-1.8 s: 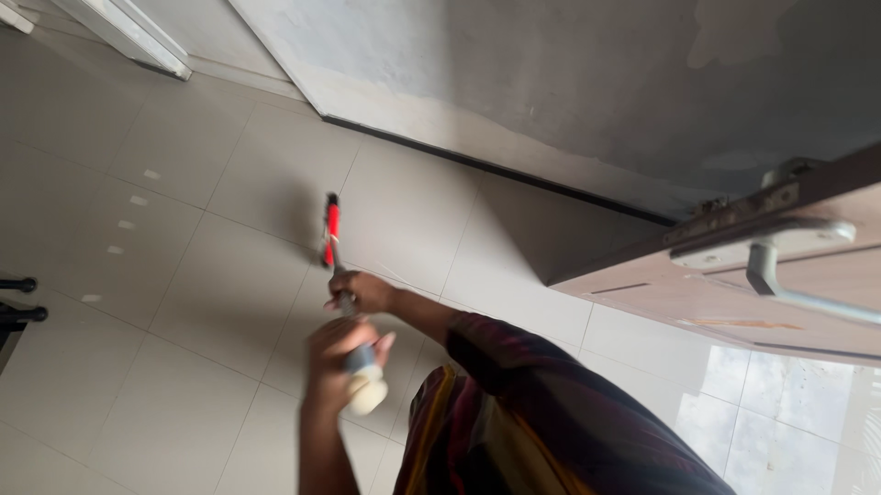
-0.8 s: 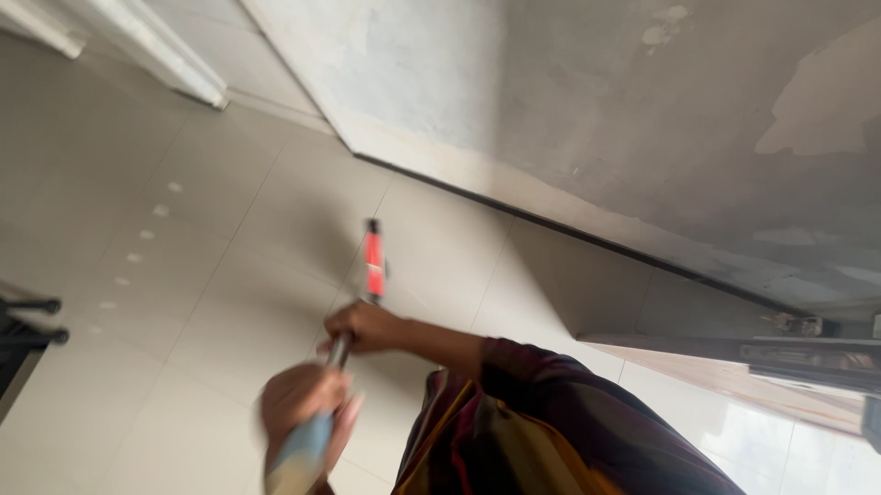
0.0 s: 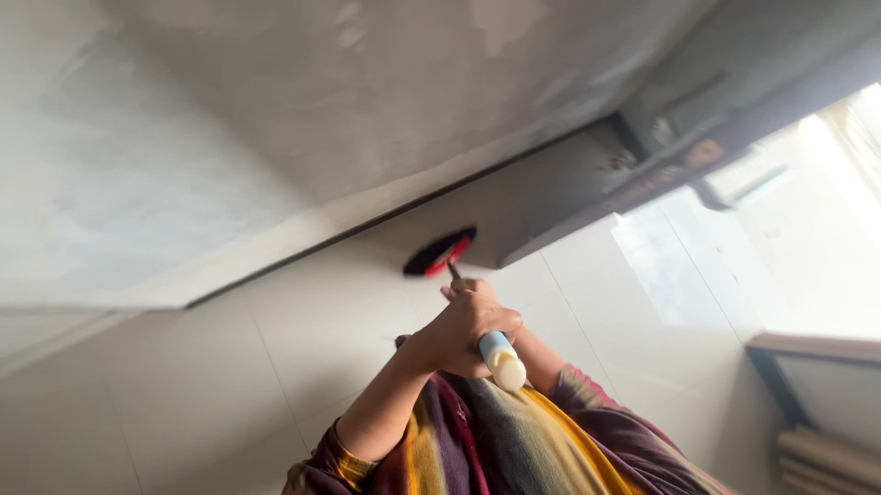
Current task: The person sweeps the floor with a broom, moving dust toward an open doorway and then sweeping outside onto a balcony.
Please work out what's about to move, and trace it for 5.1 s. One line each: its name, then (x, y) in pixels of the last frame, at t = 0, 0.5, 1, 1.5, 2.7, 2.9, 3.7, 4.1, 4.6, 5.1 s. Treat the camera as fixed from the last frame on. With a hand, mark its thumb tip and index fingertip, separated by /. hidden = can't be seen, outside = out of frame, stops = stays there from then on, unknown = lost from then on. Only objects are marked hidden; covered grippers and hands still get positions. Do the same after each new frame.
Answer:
red broom with metal handle and blue grip: (461, 289) (482, 271) (530, 152) (579, 111) (478, 182) (490, 165) (418, 176) (413, 206) (426, 185) (547, 181)
brown wooden door with metal handle: (702, 151) (702, 151) (702, 151) (702, 151) (702, 151) (715, 141) (617, 2) stops
left hand: (502, 356)/(496, 338) (516, 353)/(503, 336) (534, 185)/(509, 168) (579, 100)/(568, 98) (506, 164)/(482, 163) (502, 173)/(471, 170) (396, 135)/(366, 122) (395, 199)/(375, 182) (372, 160)/(352, 145) (537, 167)/(526, 157)
right hand: (447, 286)/(459, 293) (442, 263)/(461, 276) (521, 162)/(518, 168) (564, 132)/(560, 138) (463, 209)/(484, 187) (570, 203)/(640, 205) (392, 210)/(398, 193) (399, 212)/(404, 218) (411, 195)/(411, 187) (518, 187)/(523, 185)

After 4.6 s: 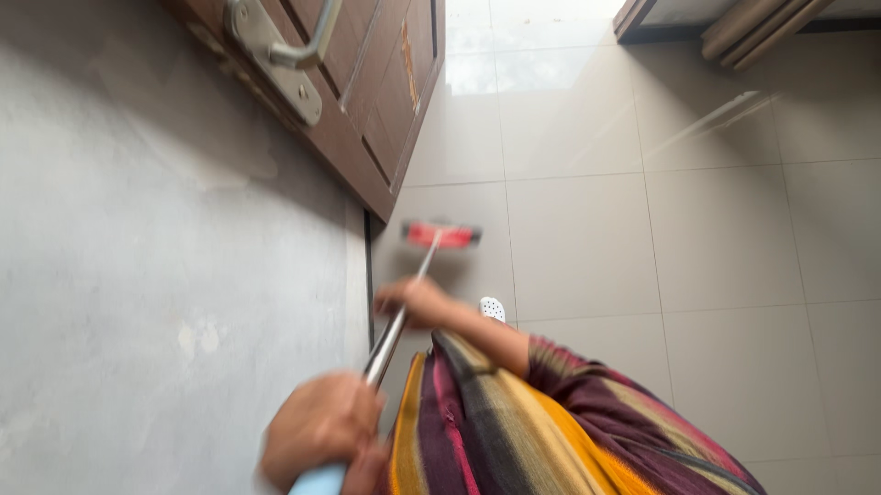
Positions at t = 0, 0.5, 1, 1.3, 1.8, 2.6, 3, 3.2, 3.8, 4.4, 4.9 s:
red broom with metal handle and blue grip: (402, 313) (434, 178) (467, 94) (478, 229) (435, 203) (685, 452) (717, 330) (721, 256) outside (872, 265) outside
left hand: (394, 403)/(372, 422) (439, 202)/(426, 210) (466, 93)/(431, 93) (477, 146)/(466, 149) (425, 193)/(405, 179) (719, 398)/(704, 392) (817, 339)/(796, 328) (810, 331)/(806, 315) outside outside outside
right hand: (386, 313)/(379, 311) (415, 197)/(415, 191) (443, 134)/(462, 132) (457, 263)/(477, 270) (434, 206)/(437, 191) (640, 427)/(645, 420) (651, 327)/(661, 304) (649, 236)/(647, 225) (798, 337)/(802, 332) (768, 259)/(771, 245) (826, 192)/(834, 195)

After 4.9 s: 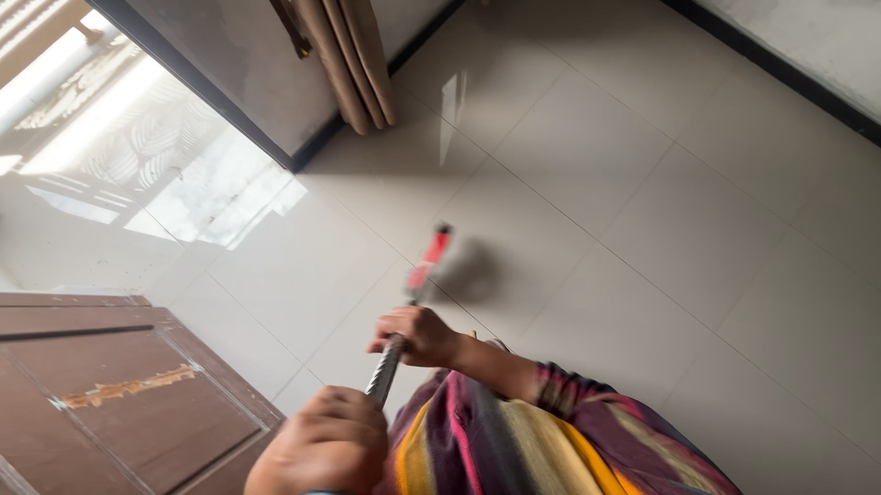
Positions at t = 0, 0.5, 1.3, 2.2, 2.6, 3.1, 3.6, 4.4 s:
red broom with metal handle and blue grip: (395, 344) (382, 275) (398, 147) (195, 73) (301, 35) (283, 58) (258, 113) (303, 119)
left hand: (393, 426)/(391, 417) (336, 279)/(318, 298) (327, 124)/(321, 141) (112, 39)/(87, 55) (226, 58)/(232, 67) (200, 69)/(223, 93) (179, 139)/(182, 157) (295, 135)/(280, 142)
right hand: (386, 340)/(393, 338) (389, 283)/(378, 279) (416, 173)/(402, 173) (221, 134)/(226, 131) (317, 66)/(325, 62) (302, 100)/(313, 94) (271, 150)/(289, 145) (318, 145)/(327, 138)

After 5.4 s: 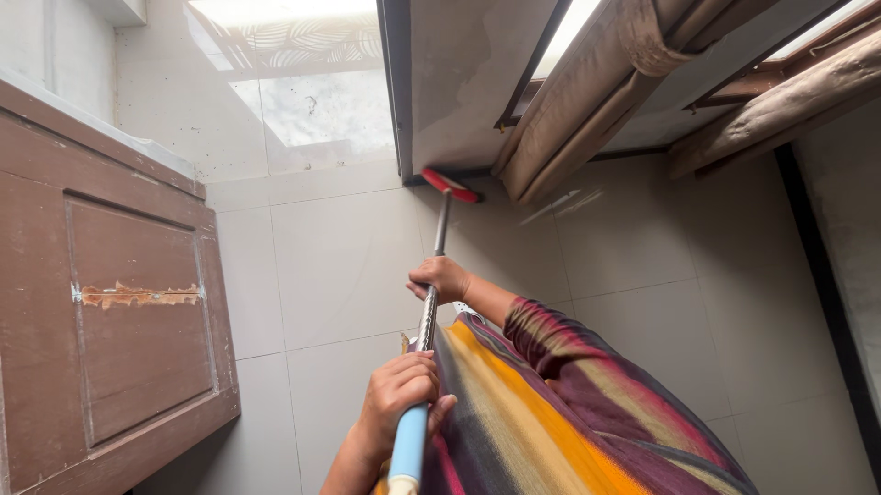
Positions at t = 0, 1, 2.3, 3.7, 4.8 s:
red broom with metal handle and blue grip: (432, 296) (507, 251) (579, 216) (782, 225) outside
left hand: (456, 397)/(427, 402) (474, 312)/(460, 312) (569, 248)/(559, 243) (855, 270)/(832, 245) outside
right hand: (411, 285)/(427, 285) (493, 241)/(503, 246) (551, 224)/(558, 202) (701, 216)/(714, 232) (837, 147)/(849, 153)

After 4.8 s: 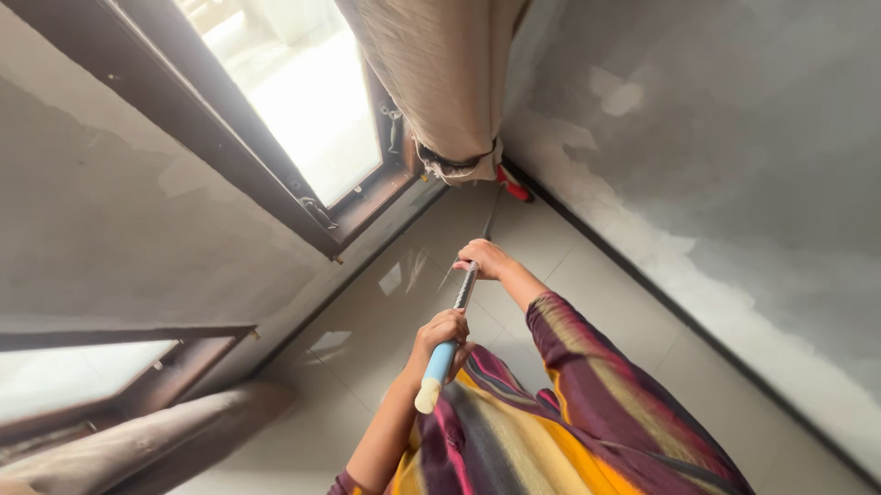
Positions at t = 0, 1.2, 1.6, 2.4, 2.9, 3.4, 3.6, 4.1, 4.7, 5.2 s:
red broom with metal handle and blue grip: (472, 272) (467, 474) (499, 463) outside (468, 442) outside outside outside (451, 353) outside
left hand: (472, 344)/(459, 343) outside outside outside outside outside outside outside (457, 419)/(448, 422) outside
right hand: (455, 267)/(469, 265) (438, 447)/(452, 434) (466, 427)/(479, 418) outside (445, 409)/(459, 398) (396, 484)/(410, 464) (410, 479)/(424, 459) outside (434, 343)/(442, 336) outside

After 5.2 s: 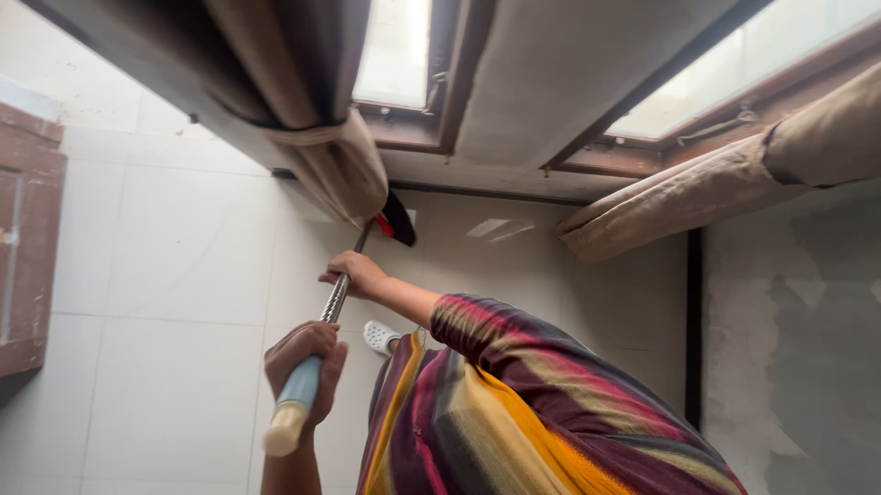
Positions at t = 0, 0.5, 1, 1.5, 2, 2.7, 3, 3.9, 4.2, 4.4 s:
red broom with metal handle and blue grip: (343, 282) (319, 300) (66, 270) outside outside outside outside outside outside outside
left hand: (347, 337)/(334, 355) (214, 337)/(214, 344) outside outside outside outside outside outside outside outside
right hand: (325, 281)/(337, 278) (336, 293)/(347, 292) (110, 279)/(133, 275) outside (47, 283)/(44, 280) outside (12, 191)/(19, 184) outside outside outside

